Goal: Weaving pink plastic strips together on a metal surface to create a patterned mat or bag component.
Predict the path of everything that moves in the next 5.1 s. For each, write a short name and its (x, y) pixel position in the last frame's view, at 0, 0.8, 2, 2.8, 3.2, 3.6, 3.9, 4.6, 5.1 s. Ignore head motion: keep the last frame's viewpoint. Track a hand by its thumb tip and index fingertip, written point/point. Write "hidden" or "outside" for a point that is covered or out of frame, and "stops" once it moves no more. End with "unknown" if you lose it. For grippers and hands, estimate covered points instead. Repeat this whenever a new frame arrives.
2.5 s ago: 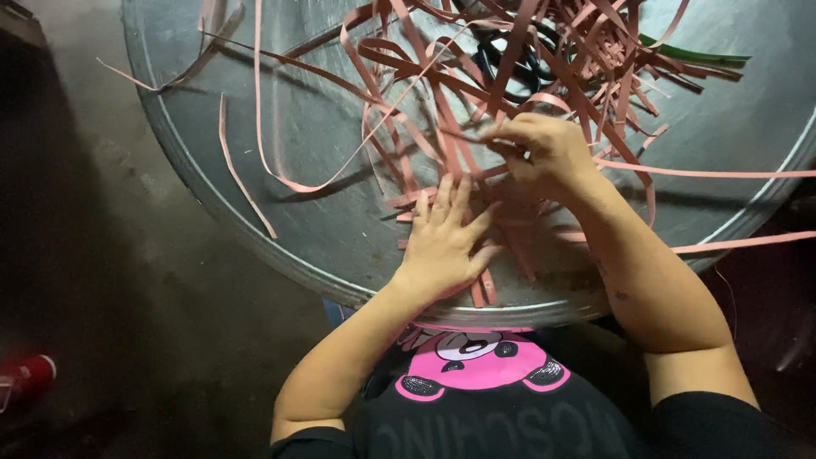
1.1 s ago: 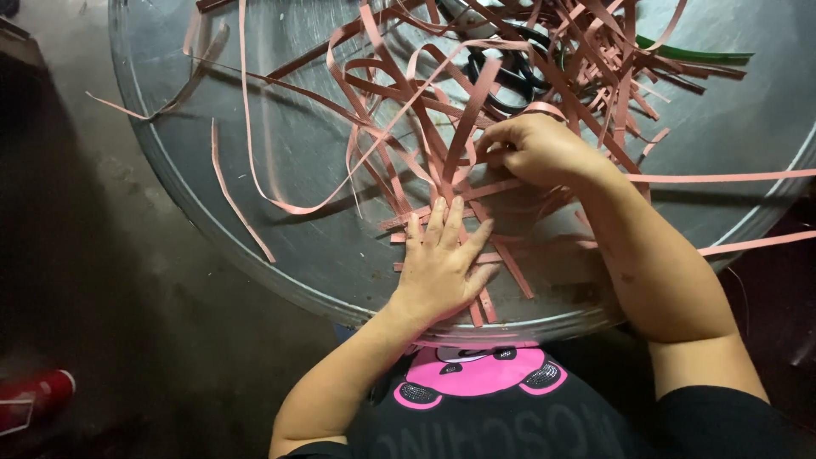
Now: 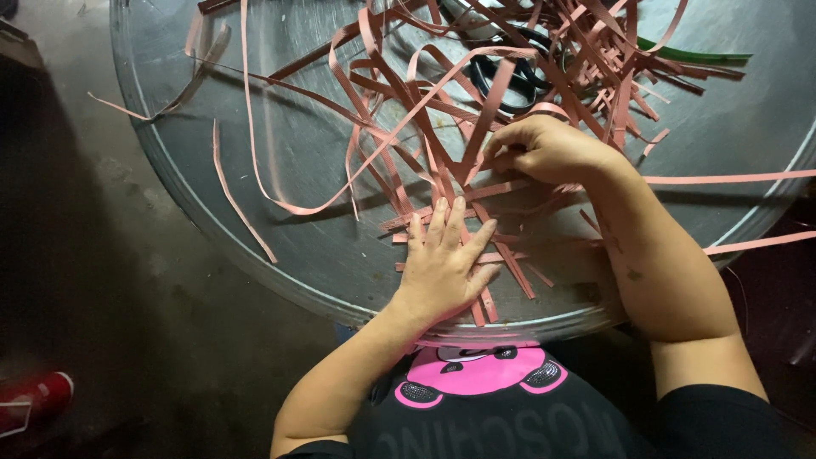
left hand: (498, 266)/(492, 222) (500, 265)/(492, 222) (464, 233)/(441, 189) (452, 231)/(437, 183) (457, 232)/(437, 185) (462, 232)/(441, 178) (447, 207)/(438, 178) (430, 156)/(422, 144) (428, 156)/(422, 153)
right hand: (500, 165)/(480, 164) (490, 166)/(475, 162) (484, 169)/(476, 164) (455, 230)/(450, 224) (435, 179)/(418, 167) (460, 187)/(463, 181) (463, 185)/(465, 172) (455, 184)/(457, 178) (466, 186)/(462, 173)

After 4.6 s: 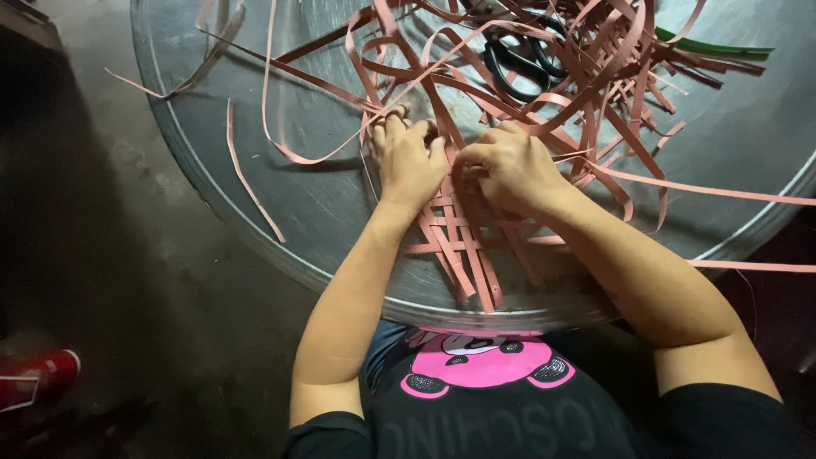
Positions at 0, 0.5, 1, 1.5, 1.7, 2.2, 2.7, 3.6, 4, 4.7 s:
left hand: (440, 144)/(432, 131) (437, 144)/(431, 141) (444, 142)/(437, 142) (439, 148)/(430, 146) (439, 149)/(429, 147) (446, 145)/(436, 144) (436, 159)/(432, 148) (434, 161)/(425, 158) (433, 159)/(429, 157) (440, 157)/(432, 152)
right hand: (463, 171)/(466, 165) (475, 174)/(471, 161) (472, 174)/(474, 162) (469, 171)/(467, 163) (473, 175)/(471, 165) (475, 175)/(476, 164) (474, 167)/(477, 159) (478, 163)/(485, 156) stops

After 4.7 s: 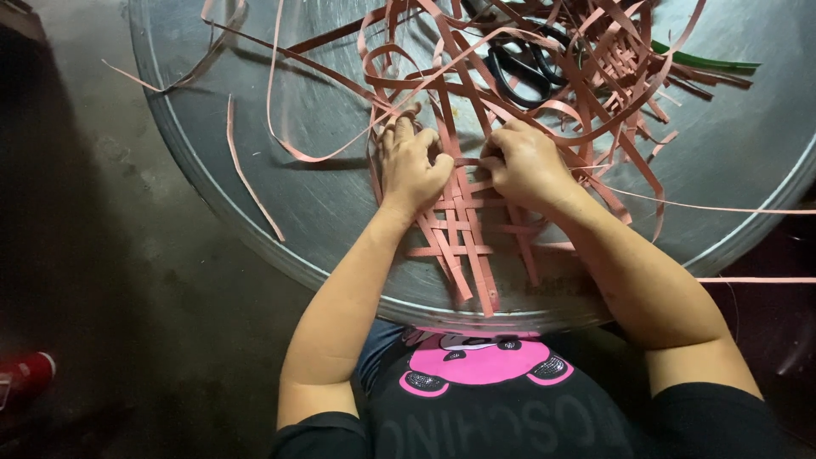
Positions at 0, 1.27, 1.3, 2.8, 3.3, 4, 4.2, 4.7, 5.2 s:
left hand: (445, 157)/(436, 153) (448, 181)/(444, 152) (447, 181)/(444, 152) (449, 183)/(446, 151) (441, 177)/(442, 136) (421, 220)/(416, 202) (420, 211)/(418, 202) (411, 212)/(412, 188) (436, 229)/(414, 211)
right hand: (481, 161)/(489, 154) (484, 158)/(489, 153) (484, 158)/(488, 152) (479, 162)/(482, 155) (470, 172)/(468, 164) (473, 174)/(468, 165) (473, 173)/(467, 166) (473, 171)/(469, 161) (464, 173)/(462, 167)

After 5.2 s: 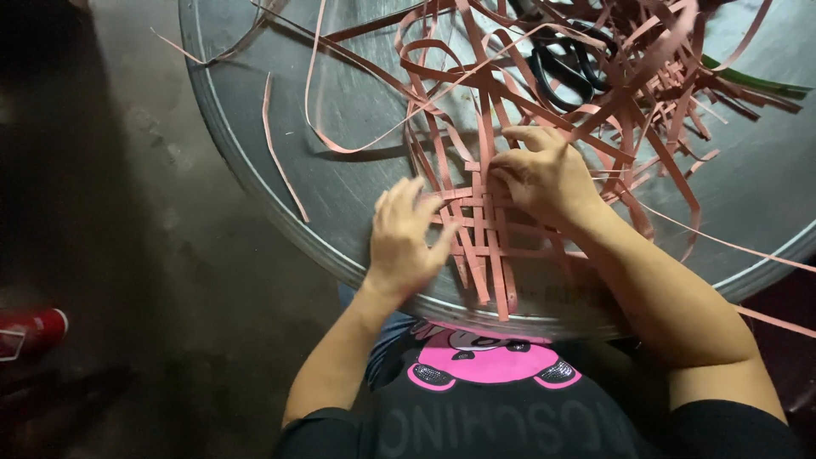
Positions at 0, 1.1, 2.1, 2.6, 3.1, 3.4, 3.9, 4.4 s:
left hand: (462, 223)/(441, 203) (503, 282)/(490, 248) (424, 158)/(418, 159) (406, 164)/(404, 156) (422, 147)/(413, 149) (428, 149)/(419, 145) (422, 170)/(401, 132) (418, 180)/(409, 158)
right hand: (495, 170)/(493, 164) (447, 199)/(444, 197) (458, 194)/(448, 194) (457, 191)/(452, 192) (457, 193)/(452, 191) (456, 193)/(452, 188) (454, 188)/(456, 186) (453, 184)/(455, 182)

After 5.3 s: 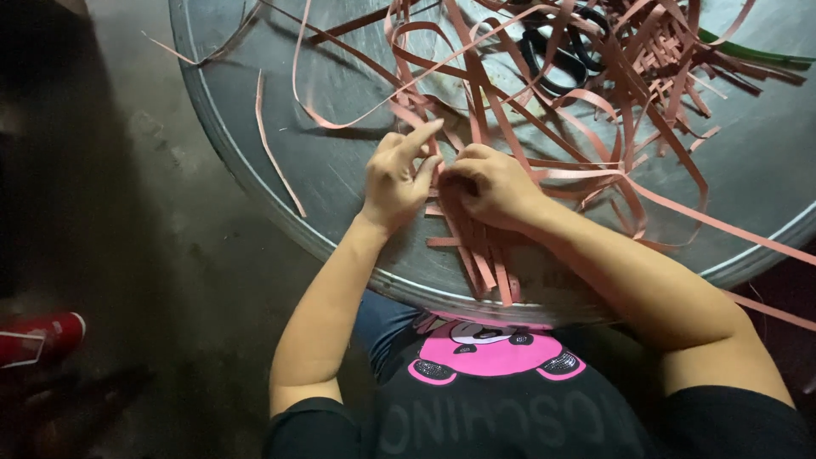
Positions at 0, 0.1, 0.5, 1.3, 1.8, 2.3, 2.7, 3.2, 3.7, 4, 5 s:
left hand: (440, 156)/(437, 124) (442, 155)/(434, 113) (448, 153)/(423, 99) (449, 260)/(440, 202) (444, 244)/(448, 197) (440, 210)/(431, 172) (400, 127)/(403, 125) (427, 134)/(419, 126) (439, 176)/(436, 172) (465, 265)/(441, 197) (452, 267)/(429, 177)
right hand: (453, 189)/(446, 176) (453, 210)/(442, 179) (453, 250)/(428, 183) (456, 245)/(432, 174) (466, 193)/(463, 174) (465, 220)/(453, 179) (461, 234)/(441, 184) (465, 239)/(441, 196) (465, 238)/(435, 206) (465, 244)/(441, 203) (473, 253)/(434, 179)

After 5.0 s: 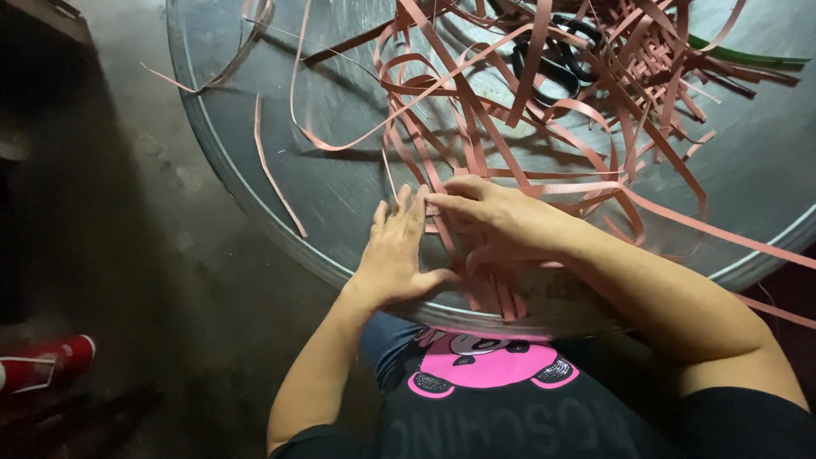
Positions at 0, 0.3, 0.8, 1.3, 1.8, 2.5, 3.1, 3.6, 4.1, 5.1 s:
woven pink plastic strip mat: (477, 236) (475, 235) (473, 236) (476, 228) (477, 225) (475, 223) (474, 223) (474, 223) (475, 223) (479, 213)
left hand: (452, 281)/(425, 193) (448, 278)/(428, 187) (443, 275)/(441, 196) (451, 278)/(443, 199) (456, 275)/(442, 197) (456, 276)/(440, 198) (456, 275)/(443, 200) (458, 275)/(445, 200) (455, 274)/(440, 197) (452, 258)/(431, 193)
right hand: (471, 268)/(429, 196) (474, 265)/(426, 202) (465, 266)/(426, 204) (490, 232)/(492, 216) (512, 252)/(511, 229) (512, 230)/(519, 221) (516, 227)/(524, 218) (519, 215)/(519, 218) (498, 219)/(506, 205) (514, 157)/(533, 127)

